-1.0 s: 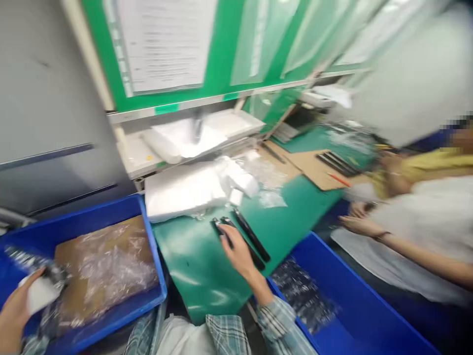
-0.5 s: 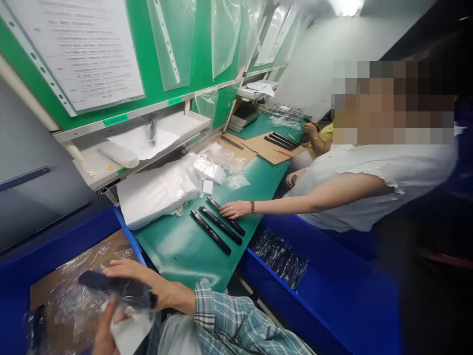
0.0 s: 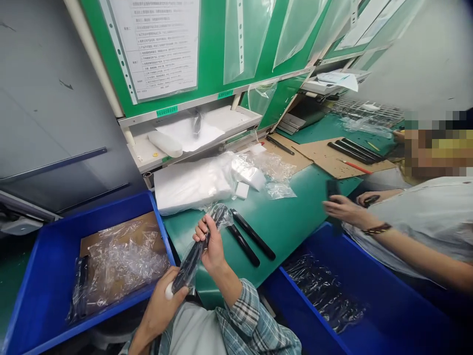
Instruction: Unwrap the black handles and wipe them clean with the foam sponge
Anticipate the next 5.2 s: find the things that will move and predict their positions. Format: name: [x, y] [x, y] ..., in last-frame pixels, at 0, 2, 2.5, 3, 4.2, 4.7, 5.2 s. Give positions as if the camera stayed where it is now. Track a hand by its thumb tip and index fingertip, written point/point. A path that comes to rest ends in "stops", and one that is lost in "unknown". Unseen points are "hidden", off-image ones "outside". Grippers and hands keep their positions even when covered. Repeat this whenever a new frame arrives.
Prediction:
white foam sponge: [171, 290] [163, 267] [203, 291] [204, 277] [205, 279] [195, 278] [202, 276]
glossy black handle: [195, 255] [215, 251] [214, 234] [214, 220] [222, 215] [215, 218] [229, 218]
left hand: [184, 283]/[183, 266] [168, 269]/[159, 253] [210, 311]/[206, 272] [206, 287]/[208, 264] [202, 286]/[210, 269] [194, 291]/[200, 268] [201, 284]/[209, 265]
right hand: [204, 216]/[203, 231] [215, 215]/[203, 211] unknown

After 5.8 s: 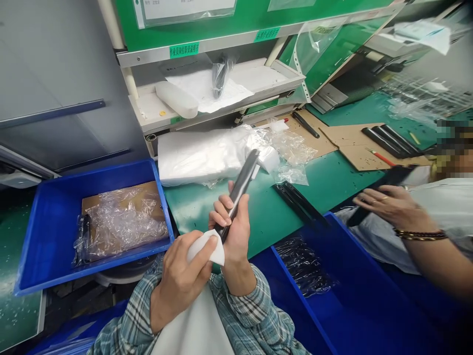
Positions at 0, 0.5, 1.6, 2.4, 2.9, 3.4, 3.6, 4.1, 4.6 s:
white foam sponge: [208, 248] [177, 245] [205, 251] [203, 263] [203, 265] [197, 264] [194, 260] [211, 264] [209, 252]
glossy black handle: [237, 195] [232, 192] [223, 199] [221, 202] [224, 199] [229, 202] [232, 202] [269, 192] [244, 195]
left hand: [206, 257]/[218, 239] [164, 229]/[190, 231] [209, 261]/[219, 247] [205, 267]/[215, 256] [203, 269]/[213, 257] [197, 274]/[206, 253] [202, 281]/[197, 244] [208, 270]/[222, 252] [212, 265]/[221, 242]
right hand: [246, 186]/[238, 183] [238, 190]/[233, 183] [231, 188]/[221, 188] [237, 193]/[227, 190] [239, 193]/[229, 192] [239, 192]/[231, 191] [242, 190]/[237, 188] [278, 198]/[260, 195] [252, 191]/[244, 187]

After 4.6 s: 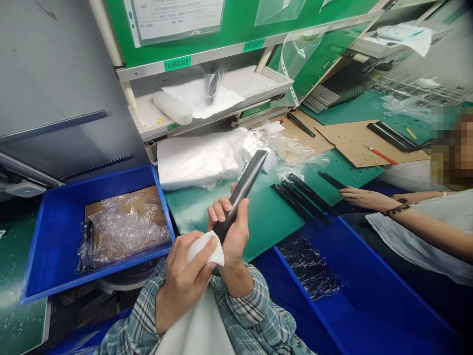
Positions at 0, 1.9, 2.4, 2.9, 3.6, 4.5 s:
white foam sponge: [207, 250] hidden hidden hidden [146, 252] [153, 259]
glossy black handle: [240, 195] hidden hidden [262, 206] [262, 206] hidden
glossy black handle: [86, 246] hidden hidden [135, 220] [151, 220] [181, 224]
clear plastic sleeve: hidden hidden hidden [134, 218] [152, 215] [174, 241]

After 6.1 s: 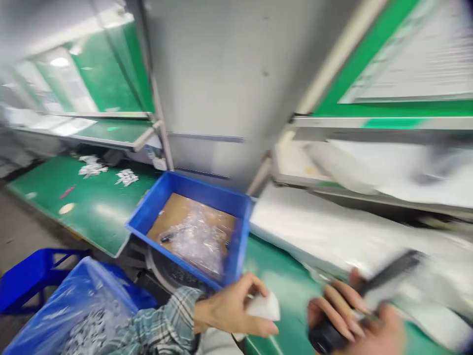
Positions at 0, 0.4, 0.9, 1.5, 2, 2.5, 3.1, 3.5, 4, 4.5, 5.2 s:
white foam sponge: [264, 308] [286, 332] [311, 351] outside [295, 336] [319, 354] outside [286, 322] outside outside [298, 341]
glossy black handle: [366, 299] [385, 311] [406, 333] [431, 340] [428, 348] outside outside [396, 346] [390, 337] [404, 336] [419, 346]
left hand: [280, 349]/[266, 298] [287, 341]/[301, 341] [309, 353]/outside outside [300, 350]/[309, 339] outside outside [295, 340]/[295, 302] outside outside [295, 342]/[331, 341]
right hand: [372, 295]/[357, 275] [429, 310]/[392, 281] [467, 336]/[407, 301] outside/[428, 304] outside/[440, 311] outside outside [436, 342]/[416, 311] [433, 336]/[401, 307] [459, 338]/[409, 308] outside/[448, 318]

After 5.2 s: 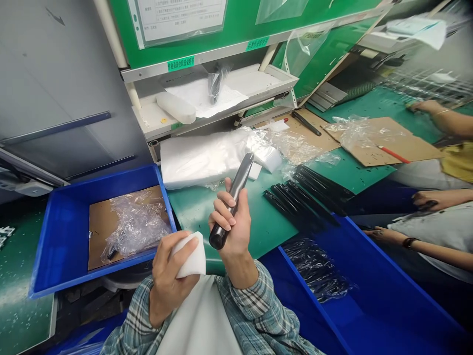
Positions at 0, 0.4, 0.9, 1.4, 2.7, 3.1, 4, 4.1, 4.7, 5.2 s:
white foam sponge: [190, 255] [206, 256] [199, 261] [202, 266] [205, 256] [210, 253] [206, 262] [208, 259] [209, 263] [203, 267]
glossy black handle: [231, 200] [250, 197] [243, 201] [241, 199] [229, 197] [230, 199] [239, 201] [236, 199] [240, 201] [232, 206]
left hand: [193, 255]/[199, 238] [207, 255]/[218, 237] [197, 261]/[207, 245] [206, 268]/[215, 252] [214, 273]/[209, 241] [212, 260]/[223, 245] [210, 267]/[220, 251] [210, 269]/[220, 252] [211, 269]/[222, 252] [213, 276]/[207, 248]
right hand: [242, 183]/[234, 178] [261, 186]/[249, 180] [256, 184]/[244, 180] [250, 184]/[244, 173] [234, 187]/[223, 179] [238, 186]/[226, 186] [245, 192]/[234, 188] [246, 192]/[235, 190] [247, 193]/[236, 190] [240, 193]/[233, 187]

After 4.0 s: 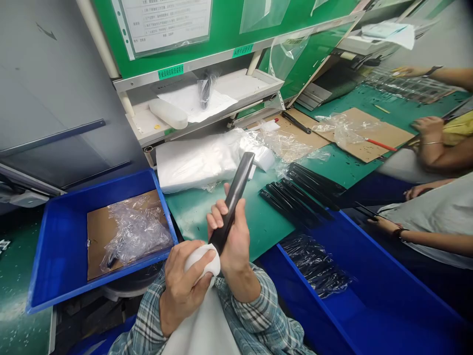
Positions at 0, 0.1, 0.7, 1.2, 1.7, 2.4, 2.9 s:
white foam sponge: [203, 263] [205, 260] [206, 264] [200, 269] [214, 271] [207, 265] [206, 269]
glossy black handle: [232, 202] [229, 200] [233, 202] [226, 207] [258, 198] [250, 197] [233, 202]
left hand: [207, 269]/[216, 251] [208, 270]/[216, 252] [208, 270]/[218, 253] [211, 278]/[204, 249] [214, 286]/[226, 260] [212, 275]/[220, 249] [215, 281]/[214, 252]
right hand: [237, 192]/[227, 190] [238, 193]/[228, 191] [238, 193]/[228, 191] [233, 194]/[226, 188] [273, 197]/[249, 189] [263, 196]/[245, 185] [242, 190]/[231, 185]

